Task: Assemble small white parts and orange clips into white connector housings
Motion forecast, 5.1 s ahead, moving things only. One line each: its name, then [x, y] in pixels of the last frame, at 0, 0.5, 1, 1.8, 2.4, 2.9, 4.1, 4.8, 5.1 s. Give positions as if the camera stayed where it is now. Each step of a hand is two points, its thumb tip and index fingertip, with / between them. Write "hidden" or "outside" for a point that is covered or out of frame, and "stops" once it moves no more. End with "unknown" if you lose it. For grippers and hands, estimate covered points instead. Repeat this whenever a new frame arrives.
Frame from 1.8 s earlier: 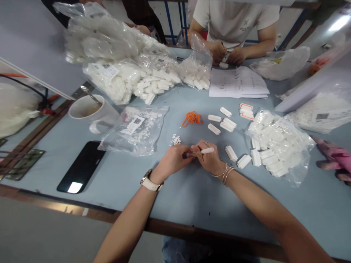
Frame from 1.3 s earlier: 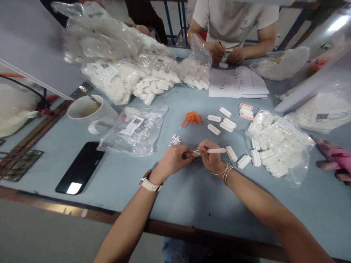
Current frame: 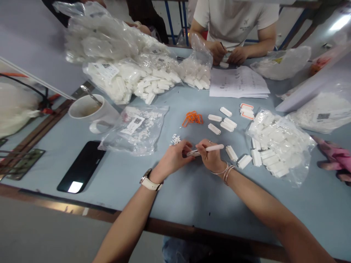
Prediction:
white-handled pick tool: [212, 148] [210, 151] [211, 151] [207, 150] [213, 149] [211, 149] [212, 149] [209, 150] [204, 152]
right hand: [197, 146]/[198, 152] [196, 148]/[197, 154] [196, 148]/[197, 153] [193, 147]/[195, 153] [198, 146]/[199, 154] [195, 148]/[195, 153] [196, 146]/[196, 153] [192, 148]/[193, 154] [188, 150]/[191, 154]

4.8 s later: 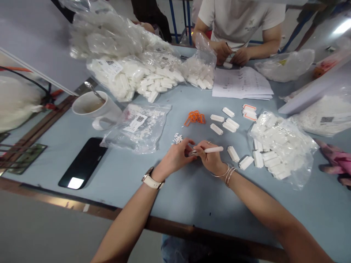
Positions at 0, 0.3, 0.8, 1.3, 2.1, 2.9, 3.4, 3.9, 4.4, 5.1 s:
white-handled pick tool: [211, 150] [207, 152] [217, 147] [213, 147] [214, 148] [210, 151] [214, 149] [209, 152] [214, 153] [224, 142]
right hand: [195, 148]/[195, 154] [190, 150]/[193, 154] [200, 143]/[201, 153] [198, 145]/[198, 152] [199, 146]/[199, 154] [194, 149]/[194, 155] [199, 147]/[197, 154] [192, 151]/[193, 156] [196, 149]/[195, 156] [214, 138]/[207, 149]

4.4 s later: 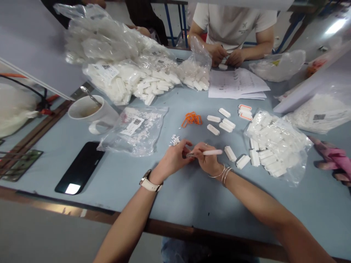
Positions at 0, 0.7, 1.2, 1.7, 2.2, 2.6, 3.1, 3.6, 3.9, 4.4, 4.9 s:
white-handled pick tool: [211, 153] [221, 142] [199, 174] [195, 176] [197, 174] [205, 145] [194, 154] [185, 154] [184, 154] [185, 153] [189, 143]
white connector housing: [190, 155] [195, 152] [210, 138] [217, 135] [225, 131] stops
white connector housing: [230, 153] [230, 153] [230, 153] [231, 154] [208, 132] [177, 143] [184, 148] [183, 149] [183, 150] [184, 149] [185, 146]
left hand: [191, 157]/[191, 148] [193, 156]/[190, 154] [207, 141]/[206, 138] [225, 152]/[229, 146] [209, 136]/[207, 129] [185, 144]/[183, 138] [191, 151]/[185, 148] [171, 132]/[174, 129] [180, 127]/[181, 130] [176, 136]/[175, 139] [180, 144]/[180, 146]
right hand: [192, 150]/[192, 157] [210, 138]/[204, 150] [182, 176]/[189, 170] [178, 182]/[188, 171] [180, 173]/[190, 170] [201, 142]/[195, 144] [186, 153]/[187, 146] [190, 154]/[186, 148] [189, 155]/[186, 150] [189, 154]/[185, 149] [189, 149]/[192, 146]

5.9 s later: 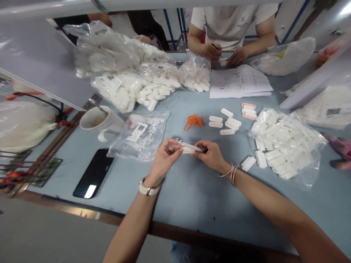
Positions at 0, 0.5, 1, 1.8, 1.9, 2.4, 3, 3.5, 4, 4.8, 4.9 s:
white-handled pick tool: [191, 147] [190, 150] [189, 150] [189, 150] [189, 150] [189, 150] [189, 151] [188, 159] [189, 155] stops
white connector housing: [188, 150] [186, 154] [186, 155] [186, 154] [186, 154] [188, 155] [187, 156] stops
left hand: [185, 149]/[178, 145] [172, 148]/[173, 148] [175, 151]/[177, 152] [183, 154]/[182, 154] [184, 154]/[183, 154] [184, 154]/[184, 154] [183, 154]/[181, 152] [175, 152]/[176, 152] [175, 154]/[176, 155] [182, 154]/[183, 155] [182, 154]/[183, 156]
right hand: [192, 153]/[194, 150] [192, 156]/[191, 152] [192, 157]/[191, 153] [193, 157]/[191, 153] [193, 157]/[191, 153] [193, 158]/[192, 154] [193, 157]/[192, 155] [196, 157]/[192, 159] [191, 159]/[190, 154] stops

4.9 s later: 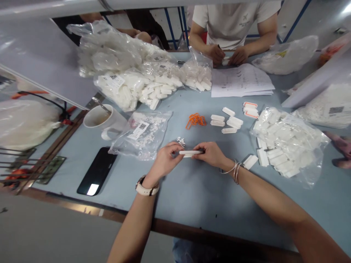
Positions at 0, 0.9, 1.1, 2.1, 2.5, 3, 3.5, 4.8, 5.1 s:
left hand: [184, 153]/[185, 154] [183, 154]/[185, 155] [184, 156]/[185, 152] [174, 149]/[177, 149] [177, 148]/[177, 149] [184, 153]/[184, 150] [185, 155]/[186, 148] [180, 148]/[181, 149] [180, 148]/[180, 149]

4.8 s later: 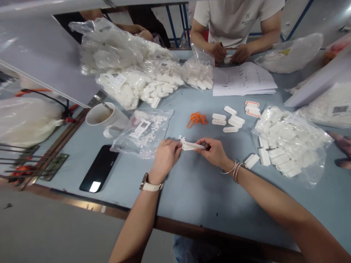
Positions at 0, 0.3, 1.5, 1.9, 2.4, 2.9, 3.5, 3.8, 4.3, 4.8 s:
white-handled pick tool: [194, 145] [193, 149] [212, 153] [197, 160] [195, 162] [194, 164] [195, 165] [195, 165] [194, 164] [194, 162]
left hand: [181, 147]/[182, 147] [181, 147]/[181, 148] [171, 143]/[174, 142] [177, 145]/[178, 145] [187, 152]/[187, 153] [187, 152]/[188, 153] [185, 151]/[185, 144] [177, 146]/[178, 147] [184, 150]/[185, 152] [187, 153]/[189, 154]
right hand: [195, 149]/[195, 146] [195, 153]/[193, 149] [203, 142]/[210, 152] [192, 157]/[193, 149] [194, 155]/[193, 152] stops

